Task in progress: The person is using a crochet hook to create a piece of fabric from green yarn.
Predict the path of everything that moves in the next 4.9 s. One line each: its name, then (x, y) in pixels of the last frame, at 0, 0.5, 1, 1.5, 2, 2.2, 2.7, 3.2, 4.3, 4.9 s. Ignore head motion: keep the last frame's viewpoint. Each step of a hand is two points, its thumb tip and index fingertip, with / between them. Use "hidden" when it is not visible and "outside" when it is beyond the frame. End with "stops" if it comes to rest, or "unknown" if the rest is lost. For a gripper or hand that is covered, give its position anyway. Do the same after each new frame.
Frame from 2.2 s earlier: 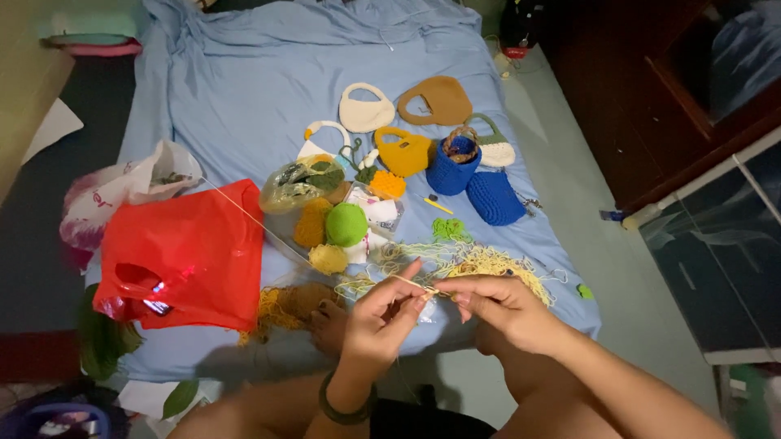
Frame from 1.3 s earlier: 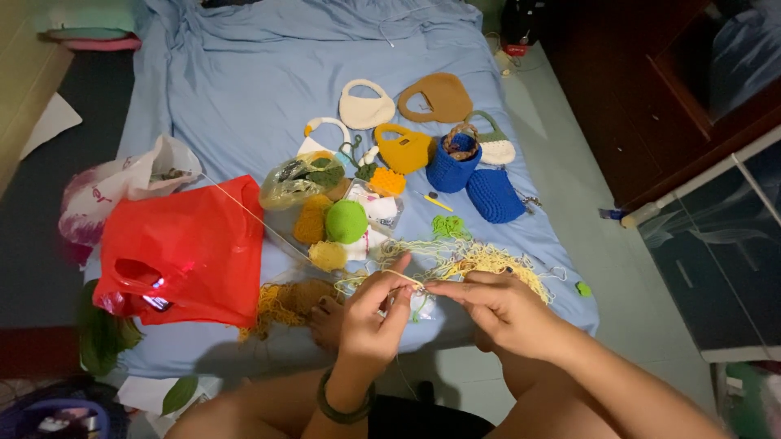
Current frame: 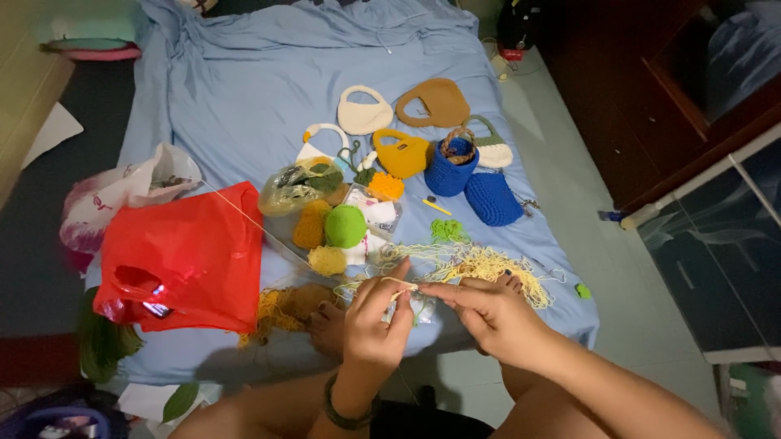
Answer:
yellow-handled crochet hook: (421, 290) (424, 290) (428, 290) (431, 290) (434, 293) (435, 294) (438, 296) (436, 297) (444, 293) (456, 299)
left hand: (405, 297)/(411, 290) (407, 293)/(413, 276) (409, 292)/(412, 289) (419, 293)/(420, 294) (406, 296)/(408, 297) (404, 296)/(406, 300) (415, 298)/(415, 303) (421, 302)/(419, 309) (414, 299)/(411, 307) (411, 304)/(406, 315)
right hand: (460, 304)/(426, 288) (457, 302)/(425, 286) (455, 302)/(426, 285) (442, 296)/(430, 292) (465, 300)/(429, 288) (466, 301)/(426, 291) (452, 301)/(426, 289) (451, 303)/(422, 284) (452, 300)/(440, 279) (461, 305)/(446, 283)

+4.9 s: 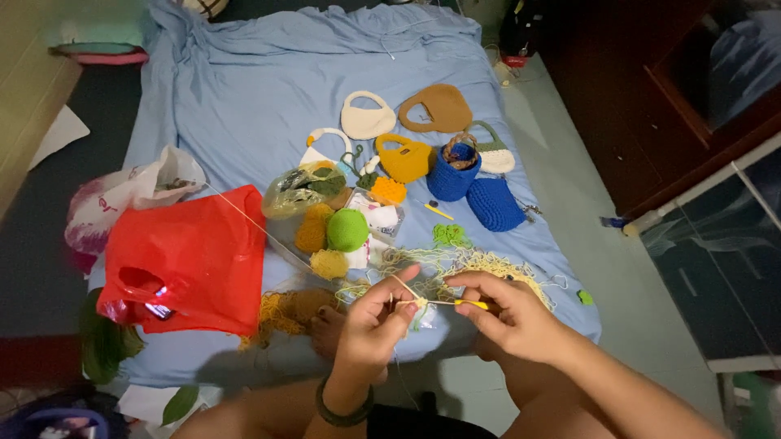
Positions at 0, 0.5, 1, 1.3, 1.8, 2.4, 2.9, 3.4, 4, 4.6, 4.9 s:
yellow-handled crochet hook: (458, 302) (443, 305) (443, 299) (444, 301) (444, 301) (440, 301) (430, 301) hidden hidden (442, 305) (443, 302)
left hand: (413, 306)/(407, 317) (426, 308)/(434, 286) (419, 306)/(428, 311) (415, 306)/(424, 306) (415, 304)/(422, 311) (415, 304)/(418, 308) (407, 301)/(418, 302) (414, 295)/(422, 287) (412, 295)/(417, 304) (419, 303)/(416, 315) (421, 306)/(421, 312)
right hand: (462, 308)/(447, 286) (456, 306)/(429, 298) (458, 304)/(434, 295) (460, 305)/(435, 297) (461, 302)/(435, 296) (457, 305)/(435, 299) (463, 308)/(430, 296) stops

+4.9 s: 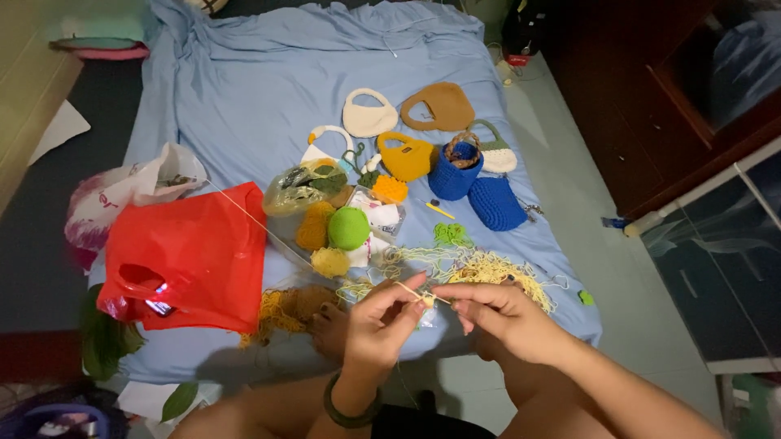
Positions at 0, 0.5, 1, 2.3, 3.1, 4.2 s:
left hand: (423, 306)/(423, 312) (427, 304)/(434, 306) (426, 303)/(423, 317) (419, 310)/(421, 316) (412, 303)/(420, 277) (421, 304)/(428, 295)

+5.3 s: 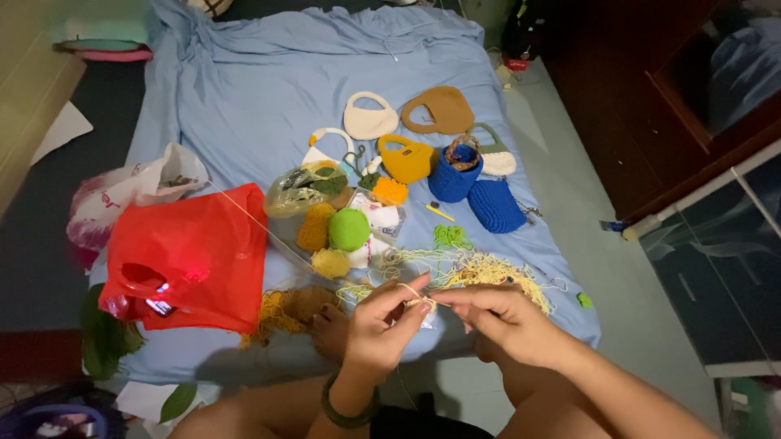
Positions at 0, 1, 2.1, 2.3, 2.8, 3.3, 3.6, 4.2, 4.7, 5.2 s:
left hand: (427, 306)/(427, 316) (425, 299)/(427, 308) (404, 306)/(407, 314) (406, 307)/(411, 315) (412, 306)/(424, 288) (410, 307)/(416, 273) (411, 304)/(422, 286) (419, 301)/(414, 272) (413, 301)/(420, 311) (412, 307)/(418, 316)
right hand: (460, 309)/(432, 299) (454, 305)/(440, 289) (459, 311)/(451, 280) (462, 309)/(441, 286) (461, 307)/(435, 298) (472, 310)/(435, 298) (472, 306)/(431, 296) (457, 306)/(434, 290) (469, 307)/(435, 298) (476, 306)/(434, 299)

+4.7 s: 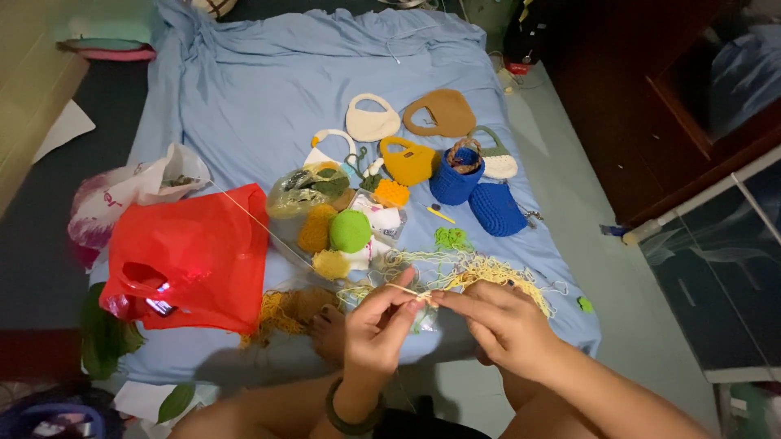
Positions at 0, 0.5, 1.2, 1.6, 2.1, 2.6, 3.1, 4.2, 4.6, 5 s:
small pale yellow crochet piece with its yarn: (427, 299) (425, 302) (423, 308) (432, 307) (438, 305) (425, 306) (418, 308) (437, 311) (429, 309) (425, 304)
left hand: (416, 302)/(422, 312) (414, 308)/(420, 317) (421, 308)/(431, 301) (432, 309)/(438, 312) (428, 305)/(421, 271) (416, 303)/(417, 310) (409, 305)/(409, 270) (423, 311)/(432, 297) (415, 310)/(425, 309) (411, 307)/(422, 304)
right hand: (471, 308)/(438, 299) (479, 308)/(436, 300) (458, 314)/(430, 302) (460, 308)/(433, 293) (453, 304)/(439, 299) (460, 308)/(445, 297) (461, 311)/(445, 302) (466, 313)/(441, 302) (487, 313)/(440, 304) (484, 315)/(435, 301)

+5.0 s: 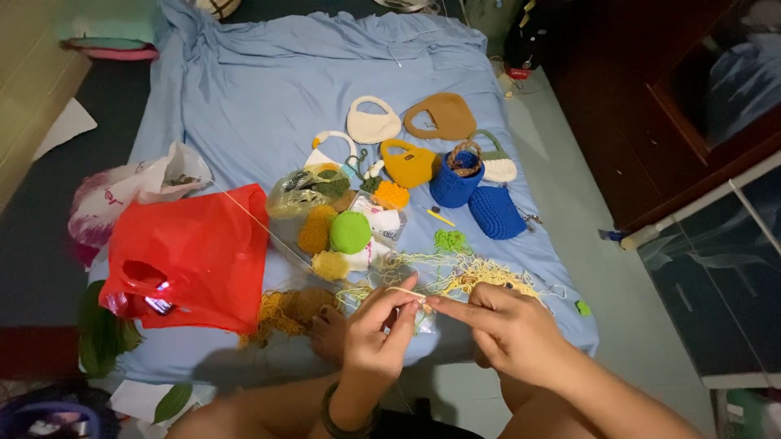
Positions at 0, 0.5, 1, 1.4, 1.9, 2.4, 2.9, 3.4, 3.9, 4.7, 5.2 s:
yellow-handled crochet hook: (437, 304) (441, 302) (444, 300) (442, 303) (438, 306) (442, 304) (442, 302) (439, 308) (454, 306) (447, 310) (446, 311)
left hand: (411, 308)/(422, 305) (413, 304)/(423, 301) (424, 304)/(428, 299) (412, 305)/(417, 307) (425, 311)/(422, 279) (429, 312)/(427, 278) (424, 306)/(431, 313) (419, 305)/(421, 269) (413, 304)/(418, 316) (410, 315)/(413, 324) (408, 313)/(410, 325)
right hand: (484, 316)/(435, 302) (477, 313)/(437, 299) (455, 306)/(439, 295) (477, 307)/(439, 299) (467, 313)/(436, 301) (456, 312)/(430, 293) (453, 307)/(434, 299) (450, 313)/(434, 308) (459, 313)/(448, 300) stops

